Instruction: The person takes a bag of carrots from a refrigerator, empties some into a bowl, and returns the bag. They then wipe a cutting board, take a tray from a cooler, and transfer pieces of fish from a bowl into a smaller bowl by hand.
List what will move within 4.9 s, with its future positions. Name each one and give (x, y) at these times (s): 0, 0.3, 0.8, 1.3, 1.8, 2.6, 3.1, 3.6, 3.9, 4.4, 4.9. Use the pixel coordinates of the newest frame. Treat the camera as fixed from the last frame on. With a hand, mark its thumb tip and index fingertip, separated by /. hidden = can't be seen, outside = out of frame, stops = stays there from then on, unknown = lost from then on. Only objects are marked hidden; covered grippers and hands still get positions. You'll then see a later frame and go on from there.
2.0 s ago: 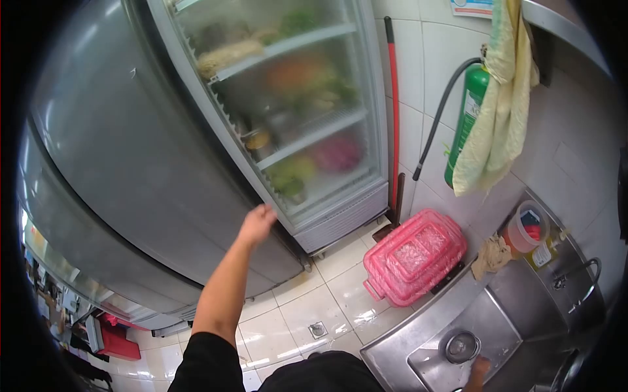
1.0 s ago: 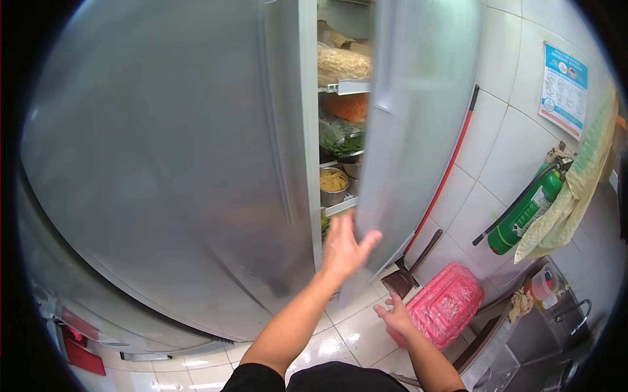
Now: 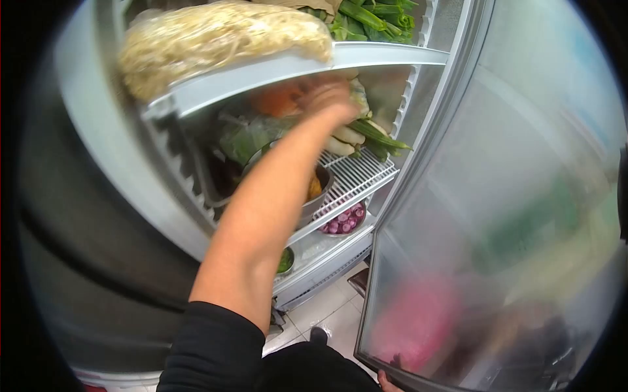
plastic bag of shredded carrots: (280, 99) (280, 99) (280, 99) (280, 99) (280, 99) (298, 105) (419, 156) outside hidden hidden hidden
left hand: (360, 109)/(342, 94) (289, 77)/(277, 76) (256, 84)/(246, 86) (234, 79)/(225, 83) (236, 79)/(229, 83) (272, 76)/(267, 80) (402, 99)/(410, 93) outside unknown

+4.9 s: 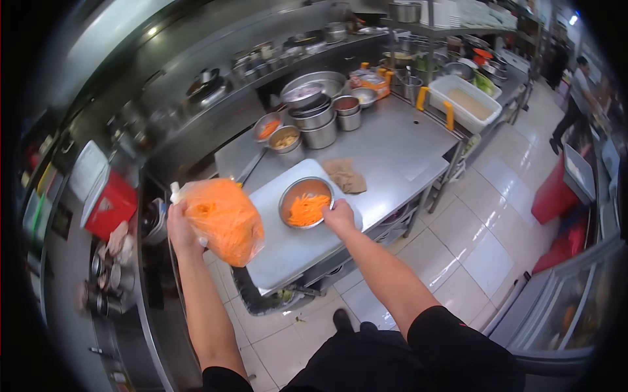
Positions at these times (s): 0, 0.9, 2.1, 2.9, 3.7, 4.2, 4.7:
plastic bag of shredded carrots: (222, 220) (276, 186) (276, 186) (276, 186) (276, 186) (267, 197) (270, 196)
shallow steel bowl: (306, 203) (336, 146) stops
deep steel pot: hidden hidden hidden (367, 276) (482, 248) (380, 204) (302, 208)
stack of nested steel pots: hidden hidden (341, 264) (347, 276) hidden hidden hidden
left hand: (185, 201)/(188, 194) (311, 228)/(317, 224) (346, 253)/(347, 257) (341, 281)/(339, 277) (374, 298)/(369, 303) (280, 220)/(270, 210) (253, 187)/(251, 182)
right hand: (330, 202)/(342, 204) (362, 147)/(364, 159) (412, 306)/(407, 311) (383, 278)/(384, 280) (474, 259)/(466, 254) (413, 196)/(402, 180) (298, 176)/(297, 162)

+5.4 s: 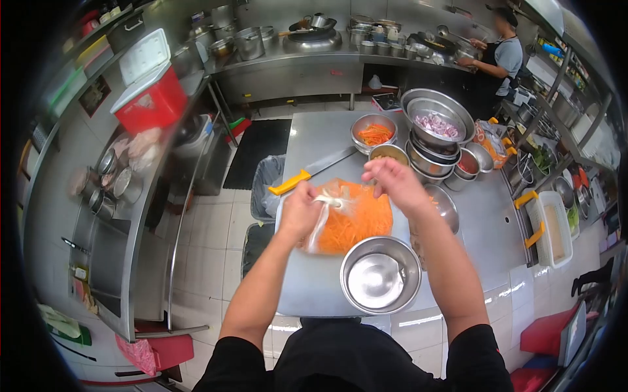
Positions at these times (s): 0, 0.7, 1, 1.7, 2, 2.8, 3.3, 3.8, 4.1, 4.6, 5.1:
plastic bag of shredded carrots: (343, 218) (331, 221) (327, 226) (324, 227) (323, 225) (321, 222) (323, 223) (321, 217) (319, 219) (311, 222) (319, 223)
left hand: (321, 201)/(313, 194) (277, 196)/(284, 200) (258, 205)/(266, 207) (259, 219)/(269, 212) (245, 231)/(251, 226) (257, 195)/(278, 186) (261, 209)/(280, 204) (245, 221)/(266, 213) (236, 222)/(258, 212) (238, 205)/(257, 196) (245, 200)/(264, 189)
right hand: (373, 167)/(367, 171) (332, 249)/(328, 241) (334, 241)/(348, 217) (314, 242)/(298, 217) (307, 233)/(298, 222) (347, 221)/(350, 192) (376, 293)/(372, 261) (295, 249)/(290, 239) (290, 250)/(278, 235) (302, 219)/(306, 199) (378, 263)/(382, 246)

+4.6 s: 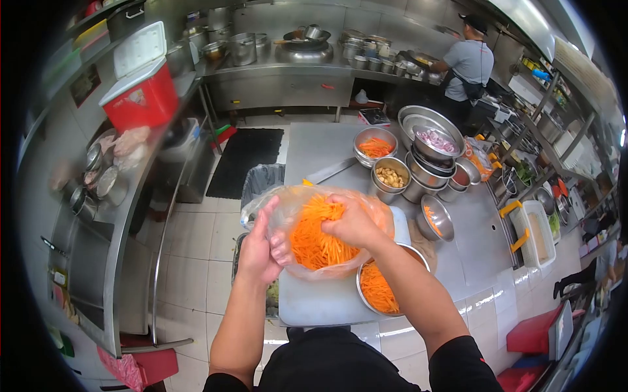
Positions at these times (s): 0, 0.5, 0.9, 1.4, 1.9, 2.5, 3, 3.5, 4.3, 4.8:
plastic bag of shredded carrots: (322, 230) (330, 231) (332, 232) (344, 234) (332, 234) (323, 233) (334, 232) (336, 232) (332, 233) (323, 234)
left hand: (260, 210)/(276, 201) (269, 204)/(284, 195) (277, 208)/(292, 198) (292, 228)/(310, 216) (268, 222)/(288, 209) (268, 202)/(282, 191) (275, 201)/(290, 191) (271, 202)/(288, 192) (262, 217)/(279, 205) (263, 200)/(277, 191)
right hand: (323, 225)/(325, 206) (402, 264)/(406, 249) (398, 289)/(394, 281) (324, 237)/(318, 212) (341, 251)/(325, 226) (336, 226)/(337, 195) (403, 253)/(404, 216) (390, 281)/(388, 274) (322, 249)/(309, 229) (334, 226)/(332, 195)

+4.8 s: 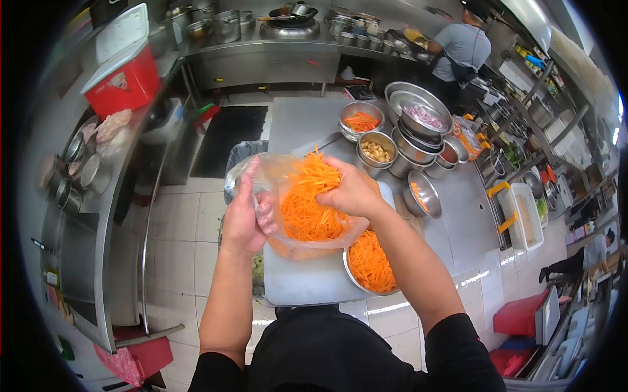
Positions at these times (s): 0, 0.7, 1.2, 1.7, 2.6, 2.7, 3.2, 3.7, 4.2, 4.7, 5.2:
plastic bag of shredded carrots: (307, 209) (319, 207) (320, 206) (321, 203) (300, 205) stops
shallow steel bowl: (424, 194) (424, 194) (424, 194) (424, 194) (418, 202) (400, 211) (400, 222) (402, 211) (393, 206) (137, 187) (80, 275)
left hand: (244, 174)/(258, 164) (255, 169)/(270, 157) (256, 172)/(268, 158) (248, 170)/(256, 153) (380, 234)/(371, 196) (386, 212)/(378, 190) (380, 220)/(389, 194) (369, 213)/(403, 192) (363, 214)/(389, 183) (123, 232)/(118, 209) (76, 282)/(74, 280)
right hand: (319, 200)/(315, 167) (386, 272)/(382, 237) (384, 260)/(380, 253) (391, 239)/(391, 225) (441, 223)/(437, 217) (430, 230)/(432, 218) (372, 236)/(381, 220) (372, 262)/(383, 245) (371, 259)/(379, 244) (389, 252)/(389, 242) (424, 205)/(424, 205)

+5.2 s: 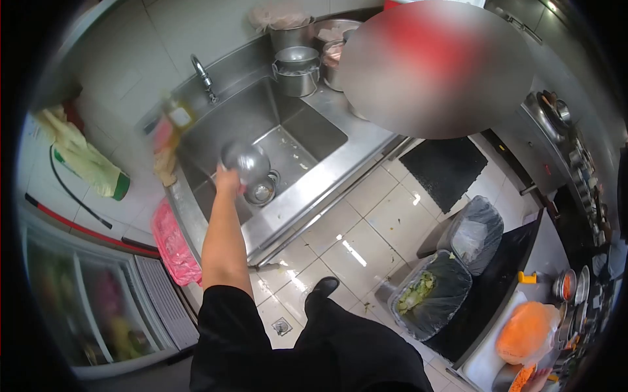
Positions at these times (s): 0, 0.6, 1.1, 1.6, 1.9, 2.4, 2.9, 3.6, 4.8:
plastic bag of shredded carrots: (528, 331) (531, 330) (528, 330) (532, 330) (544, 339) (531, 338) (525, 335) (523, 332) (522, 330)
shallow steel bowl: (245, 163) (259, 182) hidden hidden hidden hidden hidden hidden hidden
left hand: (234, 168)/(230, 160) (248, 152)/(247, 154) (513, 341)/(534, 295) (572, 303)/(572, 304) (589, 313)/(590, 309) (572, 332)/(565, 337) (566, 335)/(568, 334) (570, 311)/(561, 320) (546, 341)/(544, 339)
right hand: (552, 367)/(548, 365) (539, 359)/(537, 358) (537, 361)/(539, 357) (565, 341)/(565, 339) unknown

